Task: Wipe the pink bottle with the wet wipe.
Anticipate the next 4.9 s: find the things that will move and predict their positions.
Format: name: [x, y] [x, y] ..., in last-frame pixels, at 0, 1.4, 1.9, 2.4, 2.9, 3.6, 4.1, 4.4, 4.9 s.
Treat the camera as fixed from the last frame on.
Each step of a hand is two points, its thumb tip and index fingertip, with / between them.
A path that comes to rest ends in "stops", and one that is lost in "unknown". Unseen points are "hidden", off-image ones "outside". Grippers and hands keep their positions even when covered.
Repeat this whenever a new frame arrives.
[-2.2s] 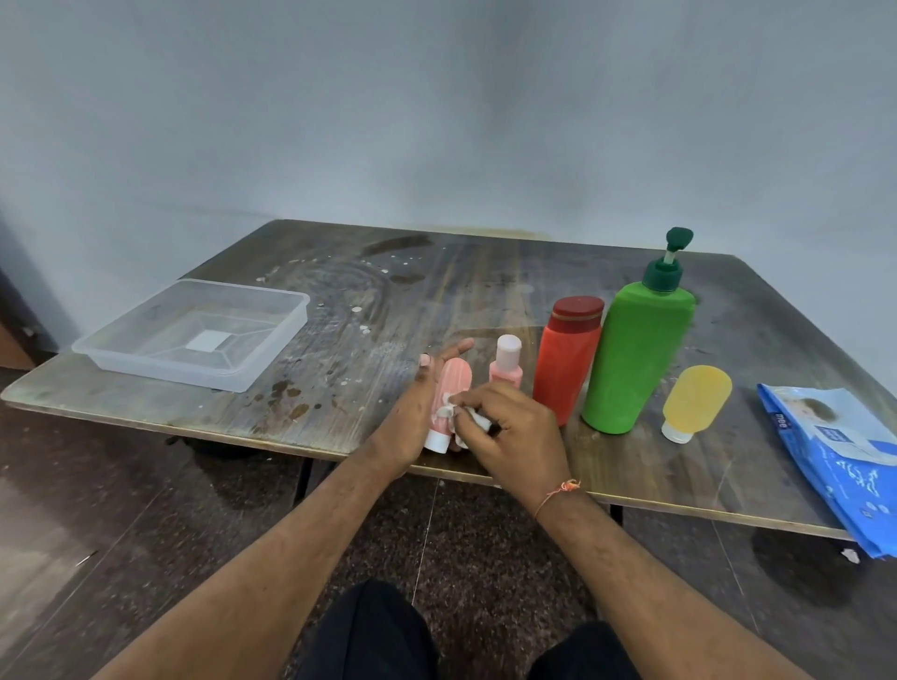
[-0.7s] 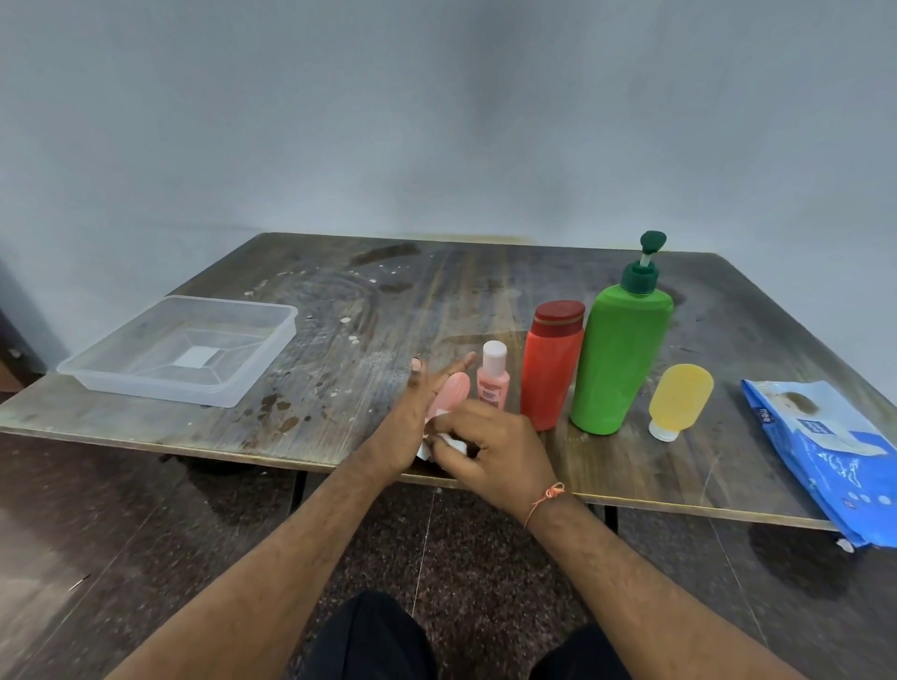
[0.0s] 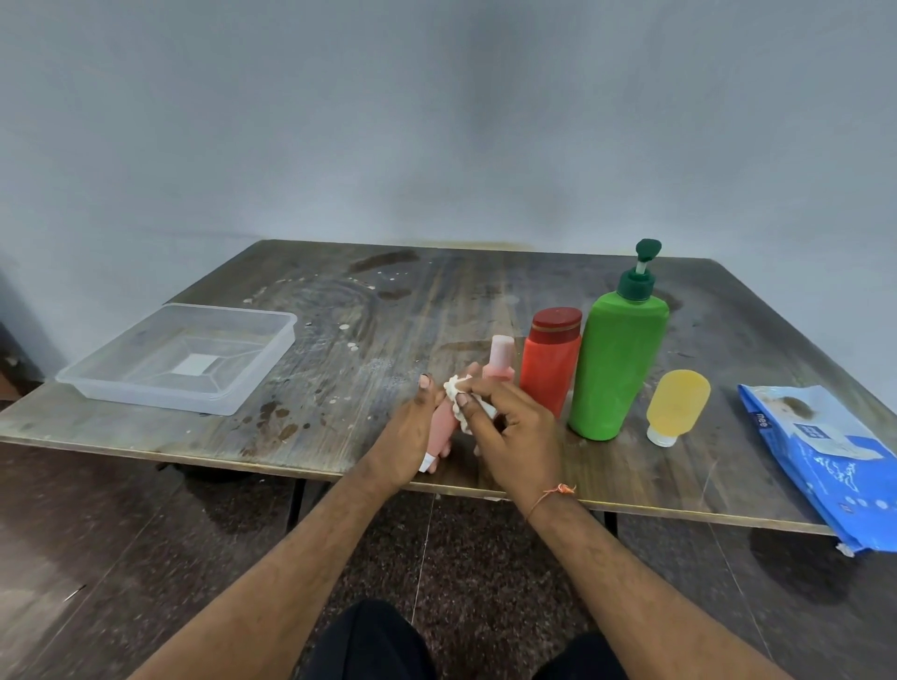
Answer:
salmon-pink oval squeeze bottle: [442, 426] [424, 412] [424, 411] [417, 402] [422, 402] [425, 401] [419, 398] [423, 401] [428, 400]
crumpled white wet wipe: [461, 398] [450, 412] [444, 403] [418, 440] [421, 437] [424, 443] [432, 432] [438, 423] [443, 420]
left hand: [433, 374]/[481, 375] [416, 362]/[467, 372] [417, 363]/[450, 362] [392, 360]/[447, 370] [401, 360]/[442, 375] [404, 360]/[448, 367] [421, 373]/[434, 373] [400, 365]/[432, 370] [388, 363]/[430, 351]
right hand: [469, 396]/[465, 381] [454, 417]/[449, 408] [454, 414]/[449, 399] [429, 444]/[421, 433] [432, 436]/[423, 425] [428, 441]/[418, 431] [439, 426]/[433, 416] [443, 420]/[439, 410] [446, 417]/[442, 406]

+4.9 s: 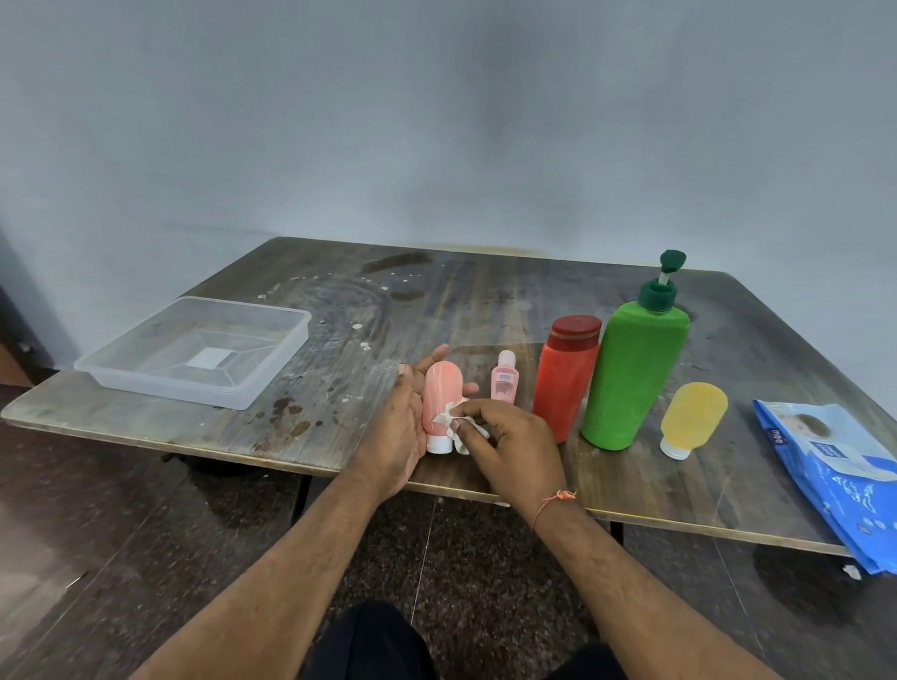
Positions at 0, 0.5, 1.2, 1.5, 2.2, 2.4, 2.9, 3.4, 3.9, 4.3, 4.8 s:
salmon-pink oval squeeze bottle: [442, 402] [449, 401] [464, 402] [461, 402] [475, 411] [470, 423] [457, 418] [450, 400] [454, 416] [450, 402] [464, 422]
crumpled white wet wipe: [457, 423] [449, 427] [463, 417] [460, 419] [477, 408] [483, 401] [469, 404] [447, 445] [479, 407] [443, 441] [489, 399]
left hand: [404, 364]/[445, 354] [423, 377]/[479, 392] [451, 387]/[480, 378] [457, 379]/[475, 364] [461, 391]/[493, 384] [464, 390]/[493, 398] [440, 381]/[482, 379] [420, 367]/[469, 378] [436, 371]/[481, 380] [421, 370]/[470, 378] [443, 380]/[491, 386]
right hand: [460, 421]/[456, 410] [452, 435]/[441, 423] [470, 415]/[463, 404] [462, 419]/[455, 410] [485, 406]/[481, 394] [494, 399]/[493, 385] [476, 408]/[474, 397] [447, 442]/[441, 433] [484, 401]/[484, 398] [450, 436]/[443, 425] [497, 398]/[495, 388]

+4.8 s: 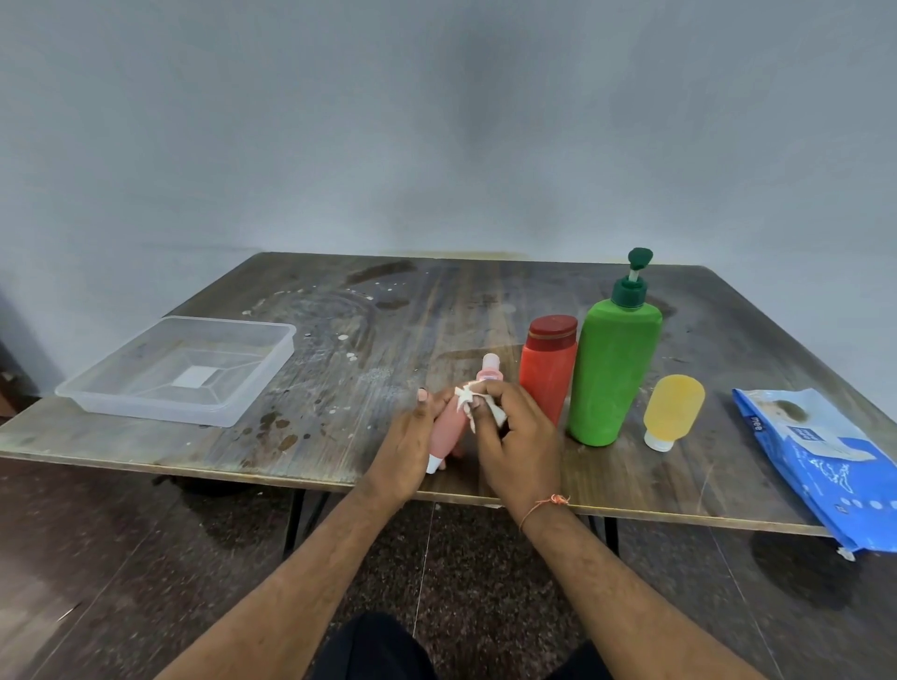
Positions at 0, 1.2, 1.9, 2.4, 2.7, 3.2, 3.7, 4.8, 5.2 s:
salmon-pink oval squeeze bottle: [448, 426] [430, 411] [437, 409] [441, 411] [445, 403] [449, 403] [431, 395] [449, 388] [450, 393]
crumpled white wet wipe: [472, 402] [451, 419] [437, 434] [451, 415] [437, 446] [453, 420] [446, 454] [558, 472] [557, 473]
left hand: [426, 386]/[474, 389] [406, 379]/[441, 371] [406, 377]/[445, 373] [417, 389]/[453, 380] [421, 389]/[458, 384] [430, 392]/[458, 383] [427, 399]/[438, 378] [439, 393]/[448, 360] [432, 361]/[433, 342]
right hand: [480, 401]/[478, 391] [455, 419]/[455, 407] [444, 442]/[439, 435] [455, 418]/[450, 407] [444, 441]/[432, 428] [453, 417]/[449, 405] [433, 445]/[432, 442] [550, 462]/[547, 455] [548, 463]/[545, 457]

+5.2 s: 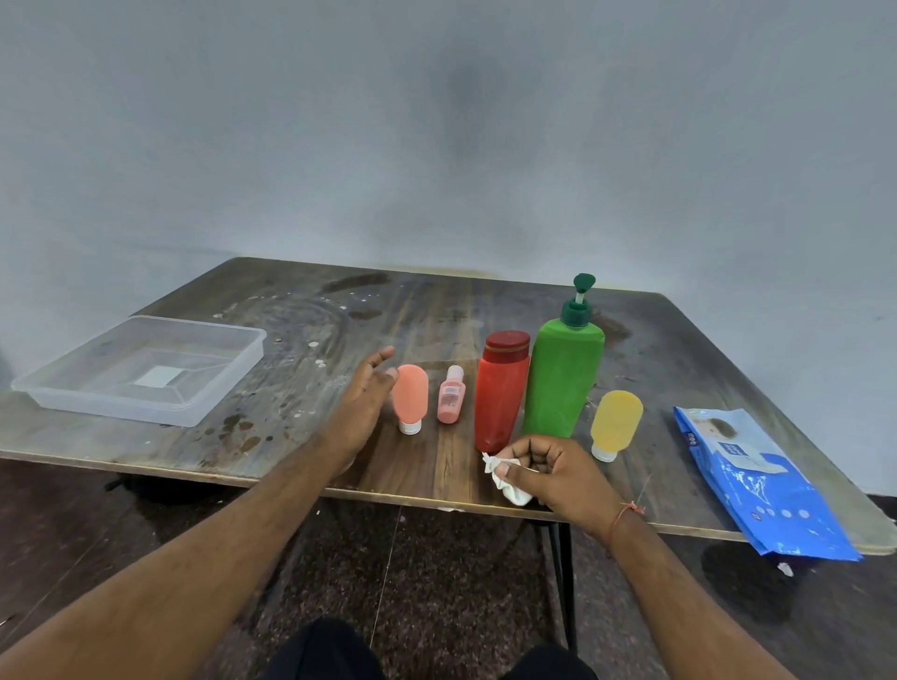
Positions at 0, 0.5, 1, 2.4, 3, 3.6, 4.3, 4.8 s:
crumpled white wet wipe: [507, 478] [507, 477] [508, 475] [505, 476] [504, 472] [510, 353] [492, 363] [474, 428]
left hand: [396, 369]/[399, 351] [467, 371]/[439, 369] [467, 383]/[449, 385] [458, 403]/[447, 372] [520, 332]/[508, 320] [507, 339]/[508, 343] stops
right hand: [499, 469]/[497, 463] [498, 465]/[497, 462] [499, 465]/[498, 462] [495, 465]/[497, 460] [497, 465]/[498, 453] [518, 363]/[516, 349] [504, 378]/[502, 361] [492, 451]/[485, 439]

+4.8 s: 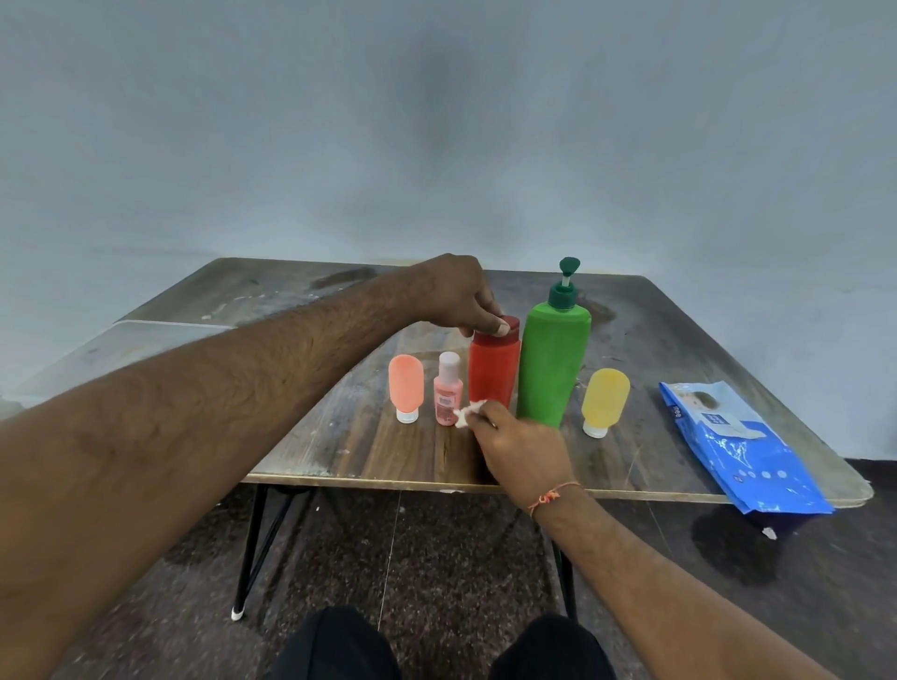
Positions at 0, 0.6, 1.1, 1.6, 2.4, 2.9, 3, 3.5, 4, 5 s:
crumpled white wet wipe: [469, 412] [504, 350] [489, 414] [479, 430] [552, 329] [531, 372] [523, 402] [536, 328] [522, 425] [564, 369]
left hand: [501, 326]/[497, 323] [500, 325]/[495, 323] [501, 325]/[495, 323] [498, 325]/[496, 319] [562, 306]/[542, 318] [562, 301]/[543, 306] [563, 303]/[541, 306] [557, 300]/[535, 312] stops
right hand: [488, 434]/[481, 423] [517, 363]/[512, 349] [500, 430]/[496, 424] [495, 436]/[483, 431] [571, 341]/[565, 327] [551, 390]/[538, 376] [545, 423]/[534, 410] [550, 336]/[548, 329] [541, 440]/[533, 434] [573, 376]/[564, 370]

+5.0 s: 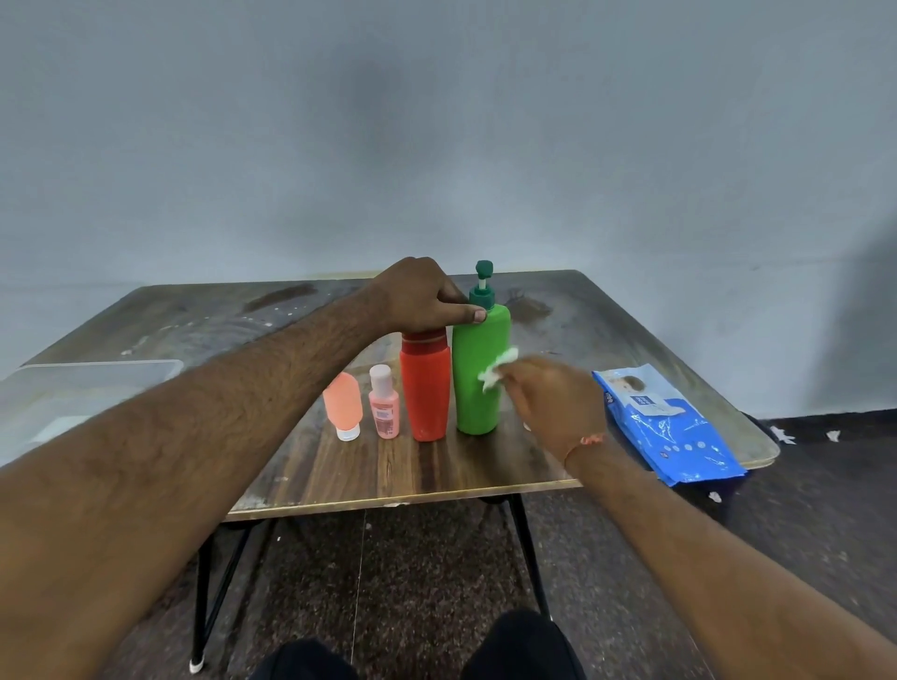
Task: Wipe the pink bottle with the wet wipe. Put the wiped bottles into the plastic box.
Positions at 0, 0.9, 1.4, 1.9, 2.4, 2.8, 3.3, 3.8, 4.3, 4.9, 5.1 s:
salmon-pink oval squeeze bottle: [343, 404] [343, 404] [343, 404] [343, 404] [343, 404] [343, 404] [323, 390] [136, 338] outside outside outside
crumpled white wet wipe: [496, 369] [481, 428] [575, 413] [596, 437] [599, 436] [599, 436] [599, 436] [599, 436] hidden hidden hidden
small pink bottle with white cap and label: [384, 402] [384, 402] [384, 402] [384, 402] [384, 402] [384, 402] [373, 406] [228, 330] [7, 347] outside outside
left hand: [479, 308]/[467, 311] [478, 309]/[467, 312] [488, 304]/[450, 270] [459, 461]/[454, 422] [297, 457]/[293, 433] [335, 400]/[326, 355] [312, 372]/[320, 357] [114, 307]/[114, 296] outside outside outside
right hand: [503, 375]/[495, 370] [491, 430]/[482, 424] [592, 418]/[578, 411] [620, 443]/[610, 429] [408, 436]/[399, 401] [374, 397]/[363, 353] [377, 406]/[370, 371] [244, 302]/[226, 281] [11, 317]/outside outside outside

